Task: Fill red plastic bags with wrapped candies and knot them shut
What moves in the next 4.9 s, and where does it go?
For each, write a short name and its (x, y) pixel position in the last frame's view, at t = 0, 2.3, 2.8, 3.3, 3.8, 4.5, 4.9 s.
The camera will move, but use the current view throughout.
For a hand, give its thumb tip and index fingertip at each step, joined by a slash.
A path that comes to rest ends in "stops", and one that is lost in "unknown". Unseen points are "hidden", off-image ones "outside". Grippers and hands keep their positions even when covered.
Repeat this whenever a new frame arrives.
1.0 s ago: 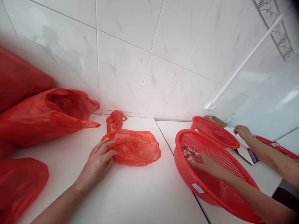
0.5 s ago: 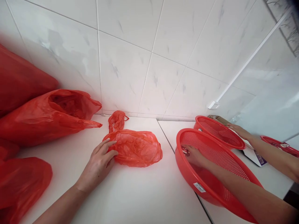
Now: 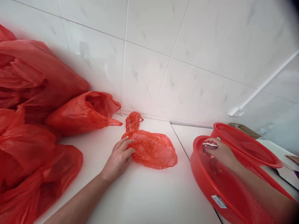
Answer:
red plastic bag: (152, 150) (152, 151) (150, 152) (148, 151) (143, 150) (142, 167) (145, 173)
handful of wrapped candies: (210, 146) (144, 148) (144, 148) (143, 147) (140, 144) hidden hidden
handful of wrapped candies: (214, 167) (196, 136) (150, 148) (149, 149) (147, 146) hidden hidden
left hand: (128, 153)/(134, 155) (133, 154)/(132, 141) (127, 147)/(122, 136) (125, 149)/(121, 135) (115, 136)/(115, 134) (132, 136)/(135, 132) (145, 150)/(147, 141)
right hand: (206, 148)/(205, 144) (186, 139)/(189, 140) (154, 132)/(155, 123) (173, 145)/(172, 145) (177, 134)/(178, 135) (172, 126)/(156, 123) (141, 140)/(141, 151)

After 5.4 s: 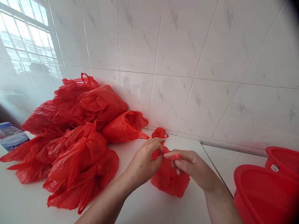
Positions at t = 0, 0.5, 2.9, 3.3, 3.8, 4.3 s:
red plastic bag: (170, 176) (170, 176) (84, 139) stops
red plastic bag: (159, 133) (159, 133) (159, 133) (159, 133) (171, 141) (169, 147)
left hand: (160, 156)/(161, 158) (159, 158)/(161, 161) (96, 142)/(96, 129) (163, 160)/(166, 147) (170, 156)/(173, 150) (172, 152)/(168, 145)
right hand: (175, 157)/(165, 159) (172, 155)/(166, 149) (178, 156)/(177, 154) (176, 158)/(173, 157) (182, 150)/(184, 147) (170, 153)/(169, 148)

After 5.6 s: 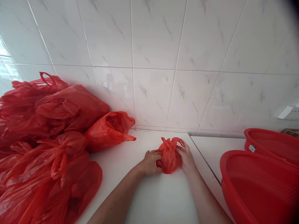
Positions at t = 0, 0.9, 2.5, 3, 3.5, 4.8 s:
red plastic bag: (169, 156) (164, 147) (157, 149) (162, 151) (156, 148) (157, 155)
open, filled red plastic bag: (109, 131) (109, 131) (109, 131) (109, 131) (109, 131) (120, 135)
left hand: (161, 165)/(160, 165) (146, 149)/(148, 145) (134, 139)/(135, 138) (138, 141)/(141, 142) (136, 139)/(139, 141) (139, 157)/(134, 138)
right hand: (175, 147)/(180, 140) (183, 148)/(191, 140) (180, 146)/(176, 147) (187, 144)/(184, 146) (179, 144)/(180, 139) (162, 159)/(164, 148)

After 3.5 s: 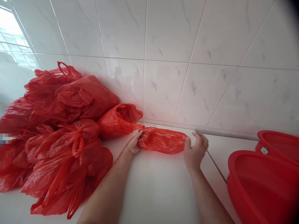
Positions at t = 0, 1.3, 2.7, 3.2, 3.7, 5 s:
red plastic bag: (163, 141) (163, 147) (164, 145) (162, 151) stops
open, filled red plastic bag: (119, 121) (131, 125) (122, 120) stops
left hand: (144, 131)/(147, 132) (148, 147)/(144, 129) (155, 154)/(157, 153) (157, 142)/(156, 139) (146, 152)/(153, 144) (142, 147)/(144, 136)
right hand: (187, 139)/(189, 134) (168, 151)/(170, 141) (168, 153)/(167, 150) (178, 146)/(176, 147) (175, 165)/(170, 161) (163, 152)/(165, 144)

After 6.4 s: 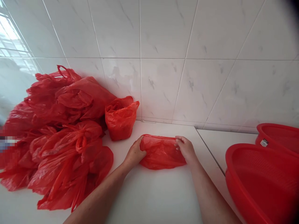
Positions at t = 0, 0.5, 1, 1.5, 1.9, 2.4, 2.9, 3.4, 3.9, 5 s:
left hand: (143, 152)/(145, 135) (147, 144)/(141, 132) (136, 138)/(134, 133) (136, 138)/(138, 140) stops
right hand: (178, 139)/(176, 138) (195, 137)/(192, 139) (196, 138)/(191, 141) stops

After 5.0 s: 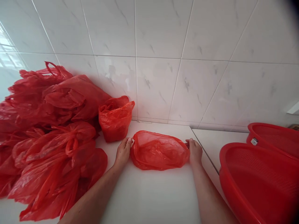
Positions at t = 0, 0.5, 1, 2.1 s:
red plastic bag: (159, 151) (156, 151) (151, 150) (150, 150)
red plastic colander basket: (262, 182) (262, 182) (262, 182) outside
right hand: (191, 139)/(186, 142) (191, 138)/(186, 141) (191, 142)/(191, 142) outside

